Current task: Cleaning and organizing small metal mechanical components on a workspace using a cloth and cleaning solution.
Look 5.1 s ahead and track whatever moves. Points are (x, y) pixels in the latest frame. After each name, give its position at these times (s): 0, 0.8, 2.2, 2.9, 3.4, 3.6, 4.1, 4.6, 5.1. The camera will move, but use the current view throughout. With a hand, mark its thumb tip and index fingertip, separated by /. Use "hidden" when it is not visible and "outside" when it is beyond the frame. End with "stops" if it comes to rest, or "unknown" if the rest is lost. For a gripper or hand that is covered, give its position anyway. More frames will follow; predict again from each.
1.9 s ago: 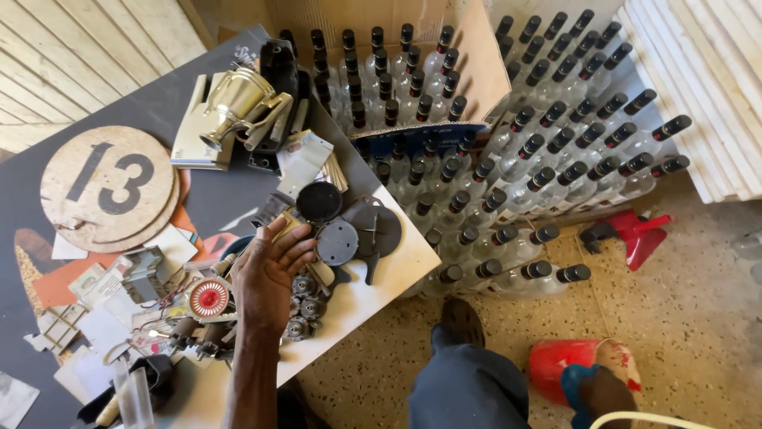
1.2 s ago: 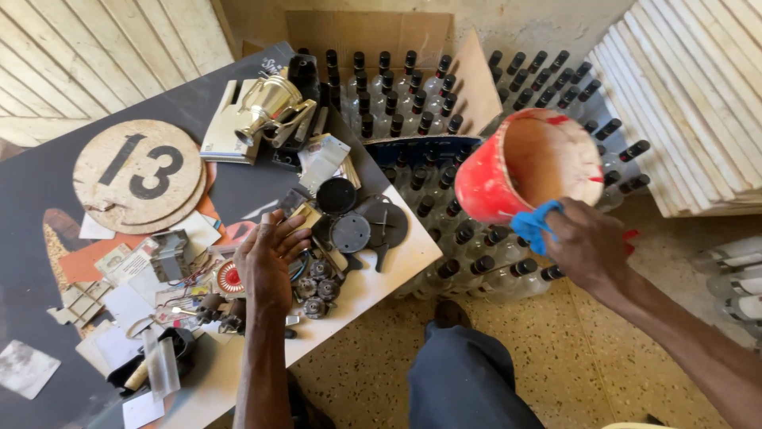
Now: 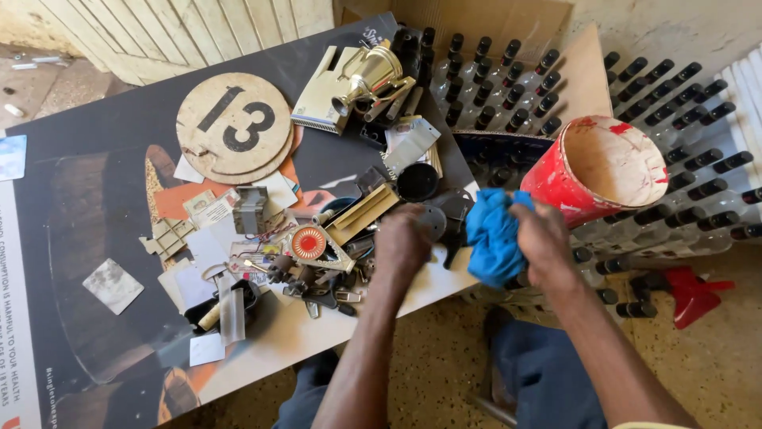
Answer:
blue cloth: (494, 236) (477, 227) (441, 227) (415, 231) (412, 236) (431, 222) (433, 233) (443, 252) (454, 223)
black round disc part: (432, 222) (450, 212) hidden (400, 228) (413, 209) (419, 218) (410, 219) (410, 221) (428, 224)
left hand: (427, 233)/(426, 215) (446, 246)/(445, 182) (430, 188)/(428, 185) (397, 198)/(403, 189) (407, 193)/(415, 186) (420, 200)/(427, 191) (402, 196)/(413, 188) (394, 187)/(401, 189) (428, 188)/(439, 180)
right hand: (509, 208)/(507, 202) (459, 191)/(474, 207) (419, 213)/(426, 219) (403, 240)/(409, 238) (402, 246)/(406, 241) (422, 225)/(427, 222) (423, 231)/(430, 231) (418, 220)/(437, 231) (446, 195)/(456, 203)

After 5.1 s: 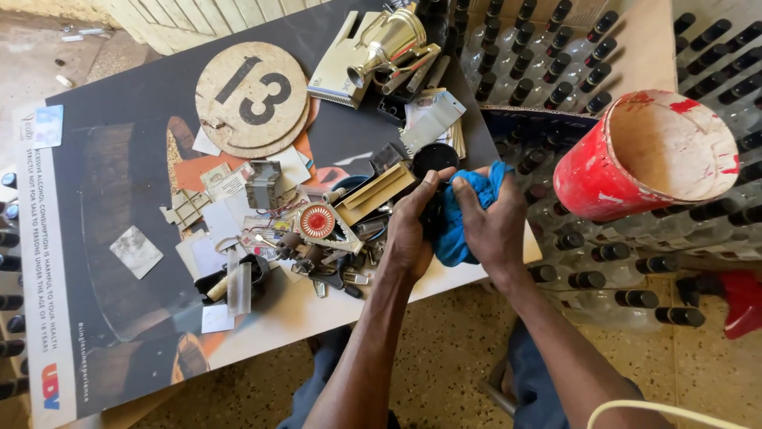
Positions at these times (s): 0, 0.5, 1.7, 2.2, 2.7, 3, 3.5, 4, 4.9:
blue cloth: (464, 212) (455, 231) (430, 244) (475, 223) (458, 223) (467, 223) (465, 217) (474, 212) (468, 231)
black round disc part: (436, 212) (415, 206) (421, 206) (411, 204) (425, 211) (423, 209) (430, 210) (397, 201) (423, 211)
left hand: (437, 172)/(453, 163) (396, 171)/(430, 167) (419, 173)/(436, 166) (392, 166)/(422, 164) (419, 178)/(440, 173) (409, 176)/(435, 171) (419, 174)/(447, 174) (365, 165)/(402, 166) (421, 176)/(436, 176)
right hand: (457, 181)/(469, 190) (448, 203)/(458, 213) (420, 235)/(423, 236) (469, 178)/(464, 172) (453, 188)/(465, 186) (458, 190)/(473, 190) (464, 179)/(478, 187) (476, 179)/(490, 176) (448, 197)/(464, 203)

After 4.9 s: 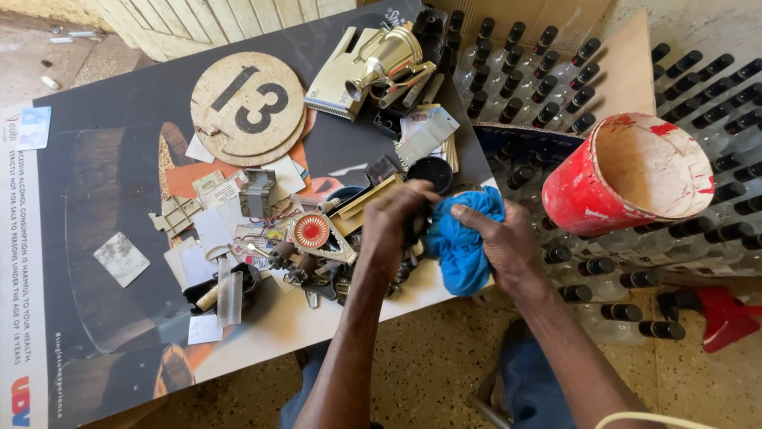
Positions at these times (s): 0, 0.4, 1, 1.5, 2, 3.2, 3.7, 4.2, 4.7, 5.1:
blue cloth: (463, 242) (476, 222) (487, 204) (449, 253) (457, 247) (443, 247) (421, 255) (413, 275) (440, 251) (422, 244)
black round disc part: (419, 222) (452, 232) (458, 246) (399, 212) (430, 222) (415, 219) (401, 215) (391, 210) stops
left hand: (417, 187)/(432, 187) (496, 241)/(479, 225) (472, 211)/(472, 212) (360, 172)/(410, 172) (425, 183)/(437, 188) (407, 184)/(433, 186) (387, 181)/(410, 185) (372, 179)/(398, 181) (355, 173)/(388, 178) (355, 171)/(383, 181)
right hand: (444, 208)/(460, 214) (468, 188)/(478, 207) (488, 188)/(502, 176) (450, 203)/(428, 203) (447, 208)/(464, 229) (434, 225)/(436, 216) (416, 250)/(418, 240) (394, 267)/(398, 252) (439, 229)/(441, 211) (410, 228)/(417, 213)

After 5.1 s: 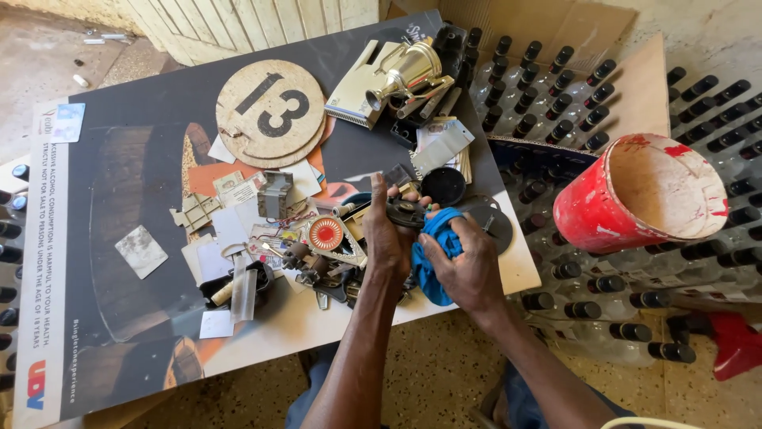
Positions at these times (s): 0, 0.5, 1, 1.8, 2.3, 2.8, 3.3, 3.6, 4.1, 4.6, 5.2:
blue cloth: (436, 253) (463, 231) (447, 234) (436, 221) (444, 217) (445, 235) (427, 224) (432, 235) (439, 235) (422, 255) (364, 274)
black round disc part: (406, 213) (447, 221) (444, 211) (420, 230) (428, 226) (383, 206) (583, 177) (656, 170) (672, 212) hidden hidden
left hand: (374, 179)/(399, 190) (459, 197)/(451, 193) (439, 179)/(459, 189) (426, 193)/(436, 189) (429, 200)/(442, 192) (347, 178)/(389, 181) (578, 150)/(572, 153) (665, 148)/(648, 158) (647, 189)/(638, 170) (386, 249)/(382, 233) (328, 261)/(316, 240)
right hand: (425, 236)/(432, 222) (457, 207)/(463, 212) (440, 214)/(454, 200) (432, 229)/(439, 219) (439, 233)/(444, 220) (448, 232)/(453, 236) (436, 236)/(442, 229) (436, 232)/(439, 223) (436, 225)/(449, 211) (408, 238)/(420, 242) (357, 276)/(365, 263)

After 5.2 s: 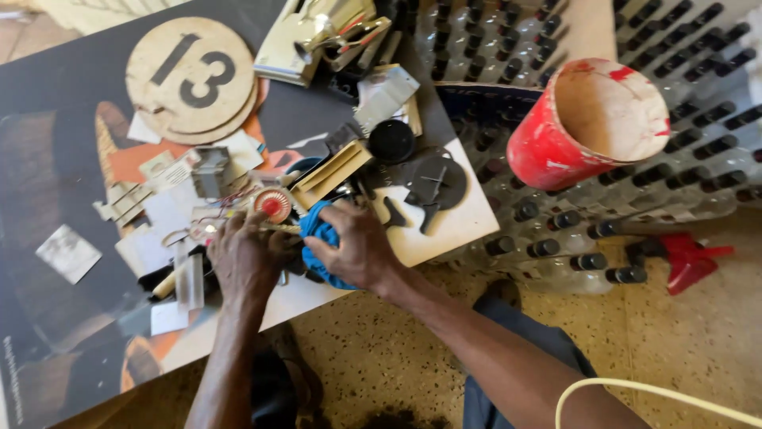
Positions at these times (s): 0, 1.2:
blue cloth: (318, 242) (345, 219)
left hand: (282, 235)/(266, 214) (252, 235)/(239, 224)
right hand: (310, 245)/(318, 231) (337, 204)/(350, 197)

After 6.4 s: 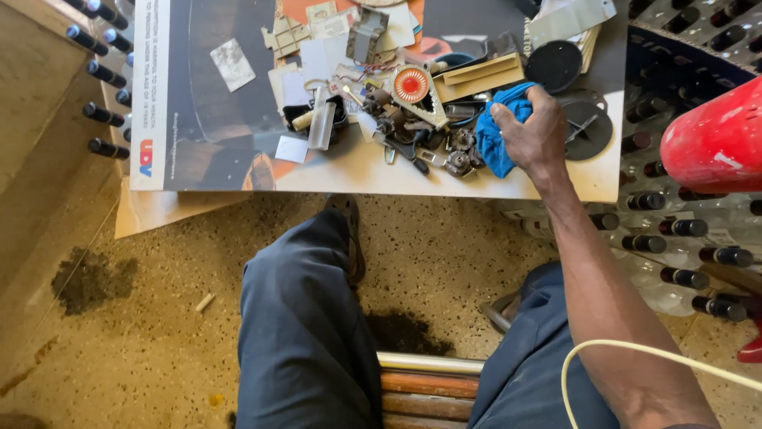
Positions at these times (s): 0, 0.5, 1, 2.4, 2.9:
right hand: (501, 108)/(515, 117) (500, 108)/(510, 112) (504, 104)/(516, 112) (489, 98)/(500, 106) (499, 88)/(505, 94)

